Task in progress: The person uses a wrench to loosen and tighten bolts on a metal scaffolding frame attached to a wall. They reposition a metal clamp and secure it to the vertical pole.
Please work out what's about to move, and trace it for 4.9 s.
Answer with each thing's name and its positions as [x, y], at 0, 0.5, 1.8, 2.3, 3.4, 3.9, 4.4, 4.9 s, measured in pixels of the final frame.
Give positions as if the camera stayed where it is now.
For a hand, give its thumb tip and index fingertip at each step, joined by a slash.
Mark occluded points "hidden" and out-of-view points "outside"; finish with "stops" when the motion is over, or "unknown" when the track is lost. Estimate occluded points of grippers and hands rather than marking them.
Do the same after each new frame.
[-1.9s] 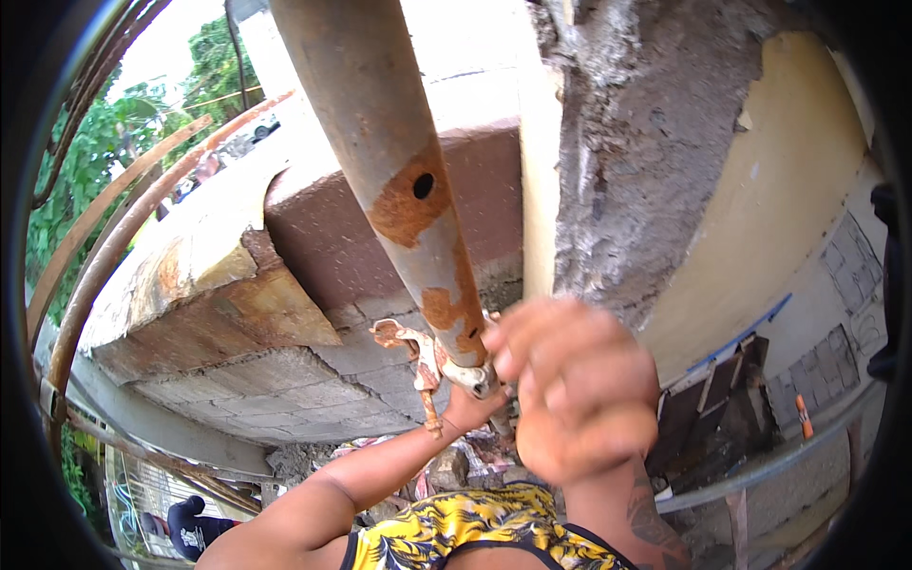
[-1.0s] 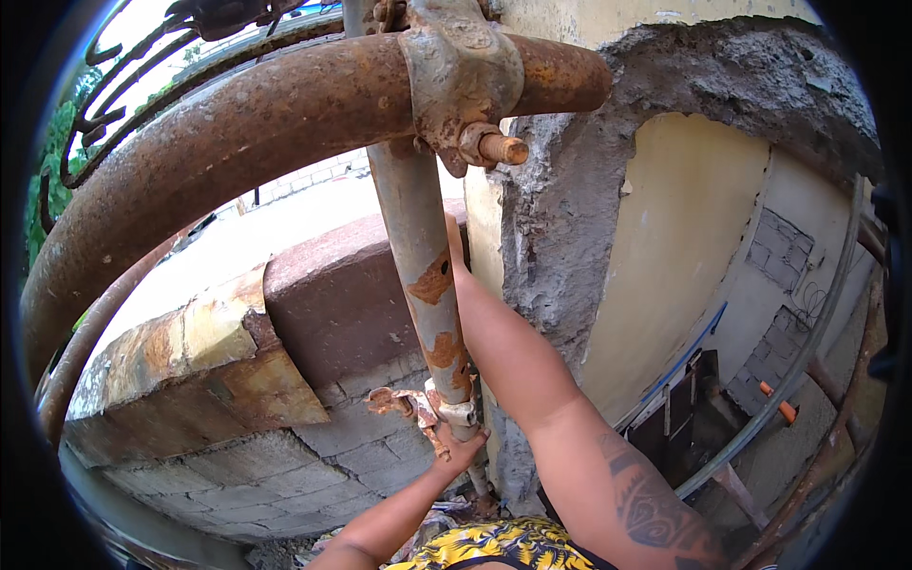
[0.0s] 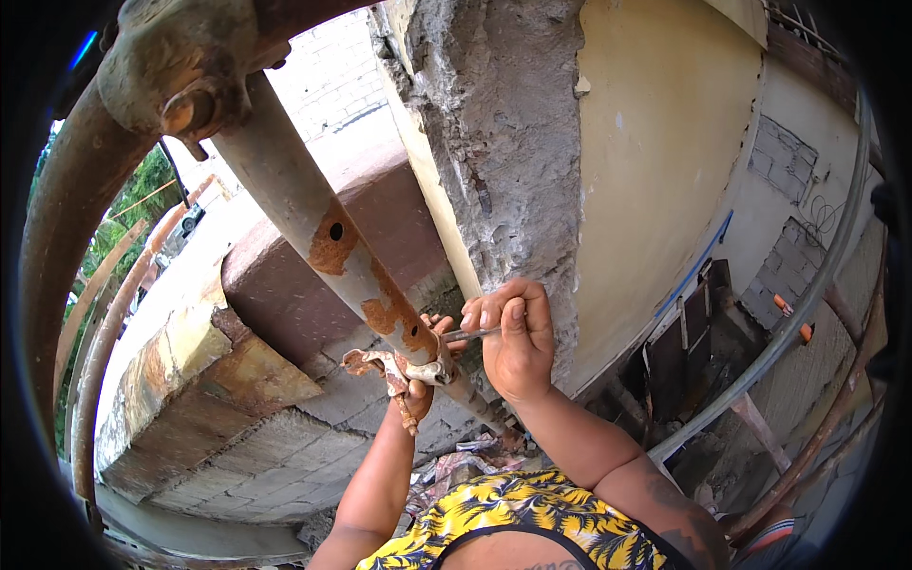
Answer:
steel wrench: [477, 333] [481, 381] [463, 353] [485, 358] [475, 358] [460, 343] [451, 348] [455, 351]
left hand: [416, 391]/[426, 316] [425, 389]/[430, 317] [437, 361]/[429, 314] [445, 358]/[441, 310] [440, 371]/[429, 304] [440, 369]/[428, 301] [437, 371]/[431, 317] [424, 358]/[408, 289]
right hand: [512, 307]/[493, 294] [503, 409]/[488, 404] [480, 377]/[472, 350] [499, 391]/[503, 387] [500, 385]/[504, 386] [473, 363]/[471, 351] [465, 361]/[460, 346] [467, 376]/[464, 355]

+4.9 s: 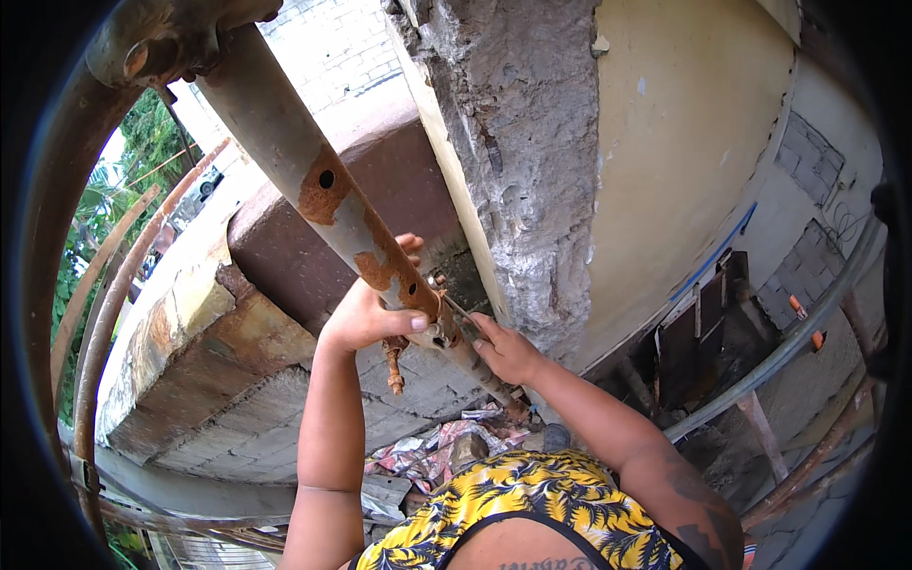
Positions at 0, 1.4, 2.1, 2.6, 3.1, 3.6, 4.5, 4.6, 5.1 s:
steel wrench: [465, 315] [484, 333] [481, 323] [465, 309] [463, 308] [484, 326] [487, 320] stops
left hand: [427, 318]/[417, 246] [393, 213]/[367, 195] [389, 215]/[365, 196] [391, 216]/[364, 196] [386, 212]/[362, 196] [400, 203]/[373, 192] [399, 215]/[371, 197] [399, 214]/[371, 196] unknown
right hand: [475, 341]/[473, 319] [499, 357]/[504, 361] [502, 353]/[503, 338] [477, 323]/[472, 307] [478, 331]/[476, 320] [499, 368]/[506, 363] [509, 351]/[511, 349] [510, 346]/[511, 343] [513, 341]/[508, 328]

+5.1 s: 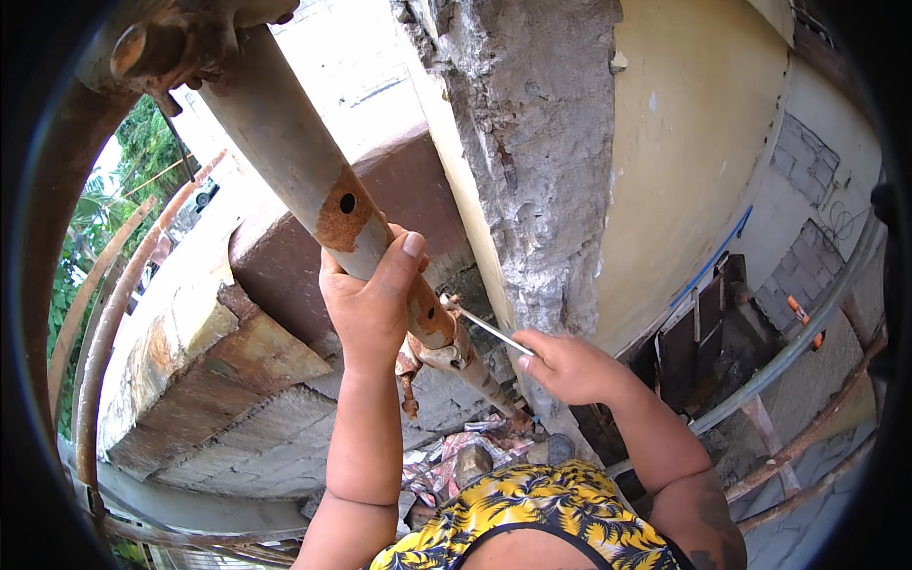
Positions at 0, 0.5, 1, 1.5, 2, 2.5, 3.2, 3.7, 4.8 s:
steel wrench: [499, 335] [476, 321] [467, 322] [488, 333] [488, 347] [494, 332] [471, 323] [469, 318] [494, 343]
right hand: [523, 358]/[517, 344] [486, 338]/[488, 331] [480, 341]/[482, 330] [507, 382]/[514, 373] [506, 373]/[510, 375] [513, 357]/[523, 361] [480, 343]/[480, 329] [482, 334]/[478, 321] [507, 373]/[513, 367]

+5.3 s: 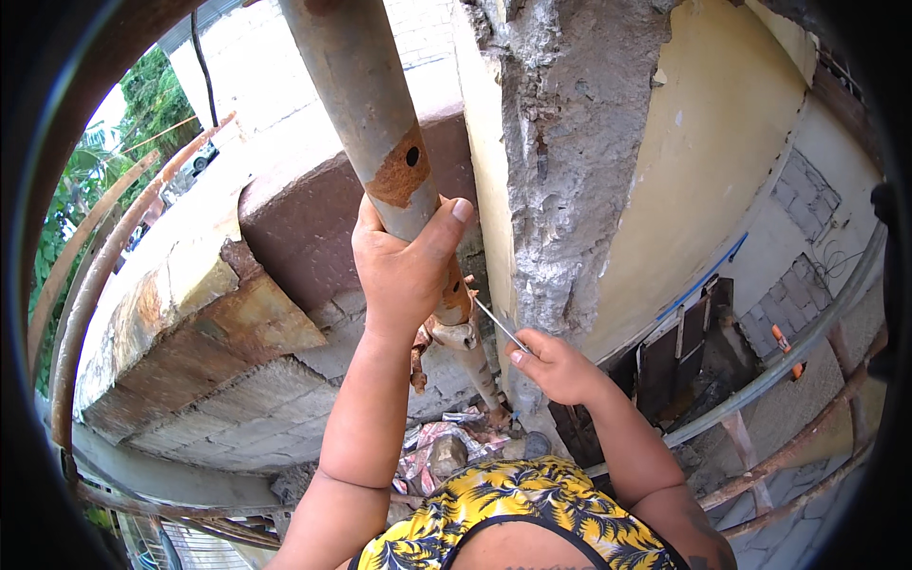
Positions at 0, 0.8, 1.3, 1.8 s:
steel wrench: [502, 326] [481, 283] [513, 276] [521, 278]
rusty whitish scaffold clamp: [432, 335] [406, 327] [426, 317] [424, 321]
left hand: [456, 206]/[422, 189] [373, 308]/[359, 293] [386, 303]/[396, 304] [382, 304]/[397, 299]
right hand: [511, 358]/[514, 357] [460, 328]/[480, 279] [465, 318]/[490, 275] [469, 316]/[491, 271]

